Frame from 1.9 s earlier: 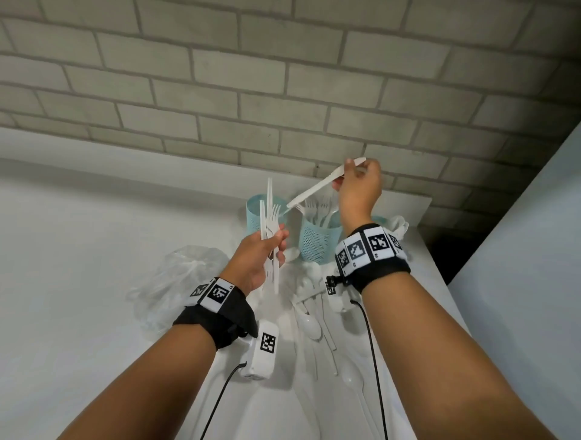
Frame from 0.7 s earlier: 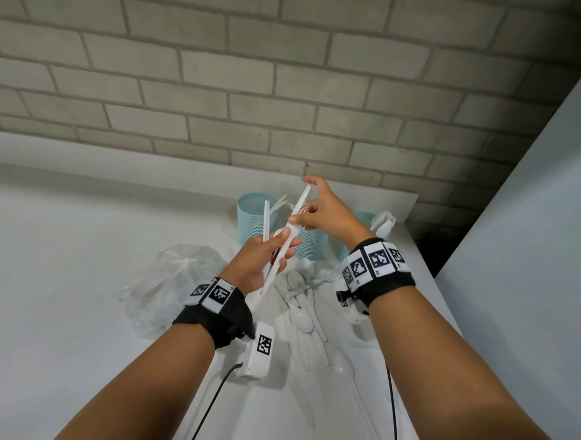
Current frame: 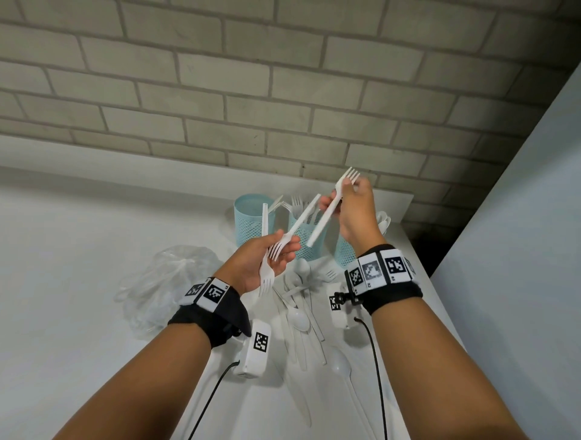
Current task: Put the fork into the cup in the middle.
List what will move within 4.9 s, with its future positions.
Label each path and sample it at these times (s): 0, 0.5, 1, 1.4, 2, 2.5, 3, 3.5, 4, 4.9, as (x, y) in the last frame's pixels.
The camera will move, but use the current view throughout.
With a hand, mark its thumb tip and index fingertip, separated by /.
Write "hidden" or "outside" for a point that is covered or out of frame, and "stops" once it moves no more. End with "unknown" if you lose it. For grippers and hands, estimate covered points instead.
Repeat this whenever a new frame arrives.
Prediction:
bunch of white plastic forks: (331, 209) (305, 222) (309, 240) (305, 260) (336, 229) (331, 227) (329, 203) (320, 199) (309, 212) (309, 212)
left hand: (282, 231)/(298, 239) (281, 234)/(288, 250) (255, 221)/(266, 218) (251, 216)/(263, 212) (290, 239)/(291, 235) (288, 240)/(295, 245) (286, 252)/(284, 263) (279, 272)/(269, 255) (294, 300)/(283, 293) (291, 412)/(277, 313)
right hand: (347, 179)/(342, 179) (295, 214)/(293, 219) (299, 219)/(296, 237) (285, 260)/(287, 264) (323, 219)/(322, 223) (316, 204)/(315, 220) (323, 189)/(316, 193) (310, 187)/(321, 178) (308, 267)/(306, 267) (364, 403)/(399, 364)

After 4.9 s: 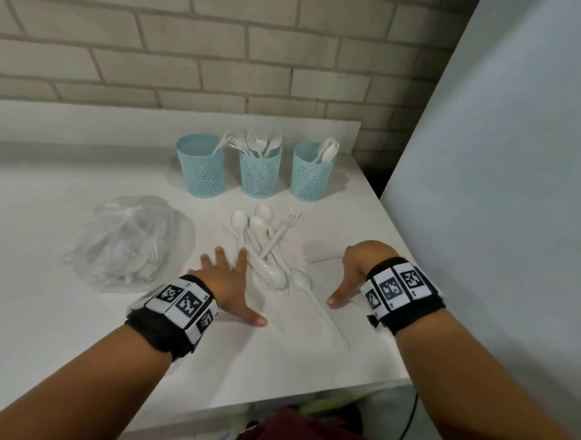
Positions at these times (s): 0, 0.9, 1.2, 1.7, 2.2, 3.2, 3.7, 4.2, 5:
bunch of mixed white plastic cutlery: (266, 251) (265, 246) (269, 241) (260, 239) (253, 242) (253, 243) (261, 221) (263, 205) (258, 195)
left hand: (265, 324)/(241, 247) (241, 243)/(227, 269) (265, 243)/(243, 256) (248, 247)/(239, 244) (242, 240)/(240, 243) (251, 251)/(254, 245) (253, 222)/(257, 224) (253, 217)/(258, 200) (252, 183)/(272, 185)
right hand: (326, 303)/(355, 270) (302, 243)/(309, 250) (297, 235)/(291, 238) (272, 224)/(271, 202) (269, 226)/(279, 225) (256, 248)/(260, 245) (271, 209)/(265, 211) (265, 189)/(261, 184) (249, 183)/(240, 187)

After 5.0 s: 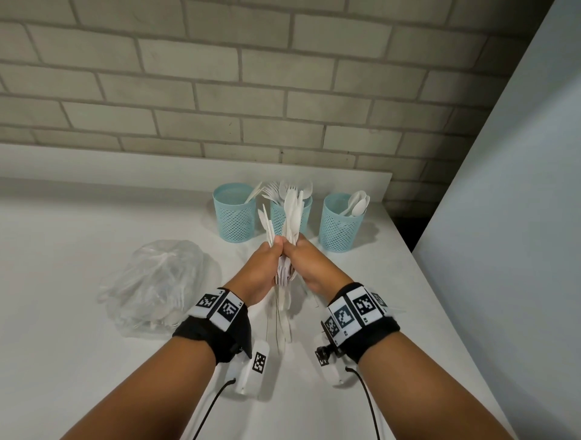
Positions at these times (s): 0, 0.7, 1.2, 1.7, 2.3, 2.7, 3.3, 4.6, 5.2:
bunch of mixed white plastic cutlery: (286, 243) (285, 246) (284, 246) (271, 243) (257, 241) (246, 245) (247, 249) (272, 258) (268, 252)
white plastic fork: hidden hidden hidden (308, 225) (292, 240) (322, 229) (309, 219) (318, 213) (314, 170)
white plastic fork: hidden hidden hidden (279, 254) (266, 239) (288, 243) (291, 243) (318, 213) (314, 170)
left hand: (281, 235)/(301, 238) (299, 253)/(303, 235) (301, 248)/(304, 239) (286, 238)/(290, 238) (273, 230)/(275, 234) (259, 229)/(259, 227) (265, 235)/(263, 239) (280, 237)/(288, 248) (280, 239)/(282, 243)
right hand: (278, 235)/(269, 238) (283, 228)/(271, 231) (297, 212)/(275, 227) (307, 226)/(298, 233) (272, 263)/(281, 257) (306, 248)/(308, 239) (328, 219)/(327, 207) (329, 190)/(319, 192) (328, 142)/(325, 141)

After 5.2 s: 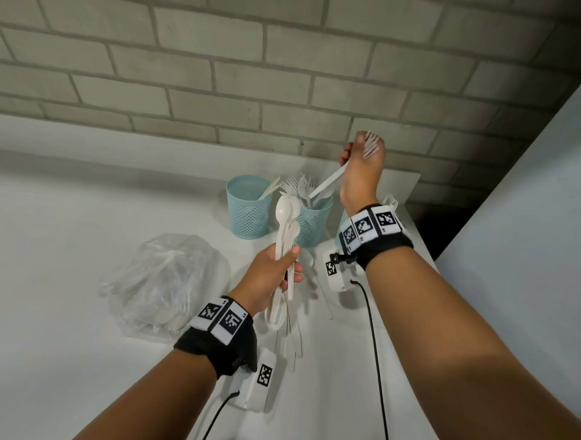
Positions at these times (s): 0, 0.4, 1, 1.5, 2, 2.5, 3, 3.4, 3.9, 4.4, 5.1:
bunch of mixed white plastic cutlery: (283, 257) (284, 252) (290, 255) (287, 257) (289, 260) (291, 267) (298, 271) (288, 266) (281, 261) (273, 258) (255, 243)
white plastic fork: (341, 170) (316, 198) hidden hidden hidden hidden hidden hidden hidden hidden hidden
white plastic fork: (341, 170) (316, 198) hidden hidden hidden hidden hidden hidden hidden hidden hidden
bunch of white plastic spoons: (287, 231) (289, 229) (300, 238) (309, 236) (321, 231) (340, 216) (344, 209) (399, 171) (385, 178) (379, 188) (370, 203)
white plastic spoon: hidden hidden hidden hidden hidden hidden hidden hidden hidden (284, 278) (293, 251)
left hand: (297, 243)/(299, 247) (299, 240)/(303, 237) (299, 237)/(318, 246) (300, 243)/(316, 250) (304, 243)/(318, 254) (310, 249)/(320, 262) (312, 245)/(316, 267) (296, 242)/(307, 245) (285, 237)/(294, 239) (271, 236)/(277, 231) (254, 227)/(256, 222)
right hand: (358, 138)/(356, 137) (321, 159)/(336, 142) (303, 213)/(298, 200) (320, 200)/(311, 203) (324, 202)/(312, 209) (310, 208)/(315, 210) (336, 200)/(325, 199) (401, 150)/(399, 147) (372, 161)/(389, 158) (332, 180)/(331, 179) (320, 256)/(315, 252)

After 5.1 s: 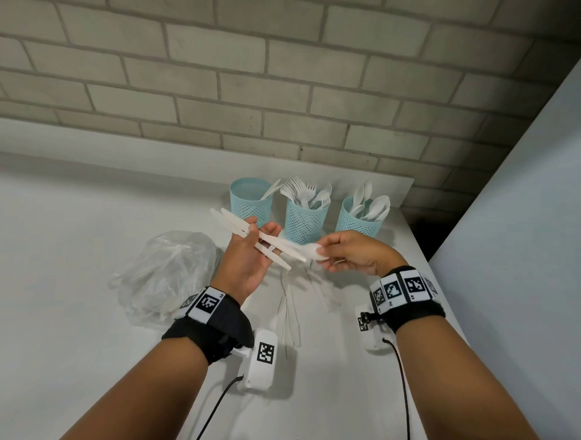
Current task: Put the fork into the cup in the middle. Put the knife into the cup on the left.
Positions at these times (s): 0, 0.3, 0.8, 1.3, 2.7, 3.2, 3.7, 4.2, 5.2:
bunch of mixed white plastic cutlery: (257, 239) (279, 245) (281, 249) (285, 255) (268, 191) stops
white plastic spoon: (292, 245) (333, 224) (373, 204) (374, 209) hidden hidden hidden hidden hidden
bunch of white plastic knives: (289, 316) (289, 316) (289, 316) (289, 316) (287, 324) (282, 333) (277, 323) (277, 317) (281, 289)
left hand: (255, 224)/(258, 218) (280, 230)/(286, 225) (284, 227)/(299, 226) (273, 214)/(299, 245) (301, 298)/(281, 296) (303, 310)/(280, 295) (291, 304)/(281, 304) (289, 304)/(278, 295) (281, 289)/(272, 289)
right hand: (318, 252)/(313, 248) (356, 192)/(351, 200) (389, 177)/(382, 189) (285, 216)/(281, 211) (309, 207)/(306, 201) (341, 273)/(339, 260) (359, 327)/(364, 305) (346, 318)/(356, 310) (308, 280)/(314, 273)

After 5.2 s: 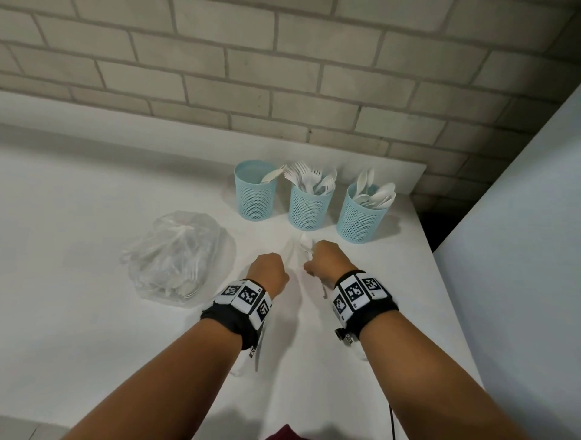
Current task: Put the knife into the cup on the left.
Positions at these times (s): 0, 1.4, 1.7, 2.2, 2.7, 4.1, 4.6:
bunch of white plastic knives: (279, 272) (269, 237) (303, 235) (303, 220) (301, 226) (313, 229) (306, 220)
white plastic spoon: (313, 263) (310, 235) (311, 226) (305, 199) (298, 213) (330, 216) (395, 160)
left hand: (281, 271)/(273, 271) (276, 228)/(278, 230) (299, 241)/(302, 248) (271, 226)/(307, 236) (306, 240)/(315, 246) (313, 236)/(308, 251) (308, 234)/(311, 233)
right hand: (308, 264)/(315, 258) (294, 239)/(293, 240) (293, 218)/(295, 224) (287, 206)/(289, 204) (285, 214)/(278, 230) (336, 197)/(328, 206) (437, 134)/(433, 128)

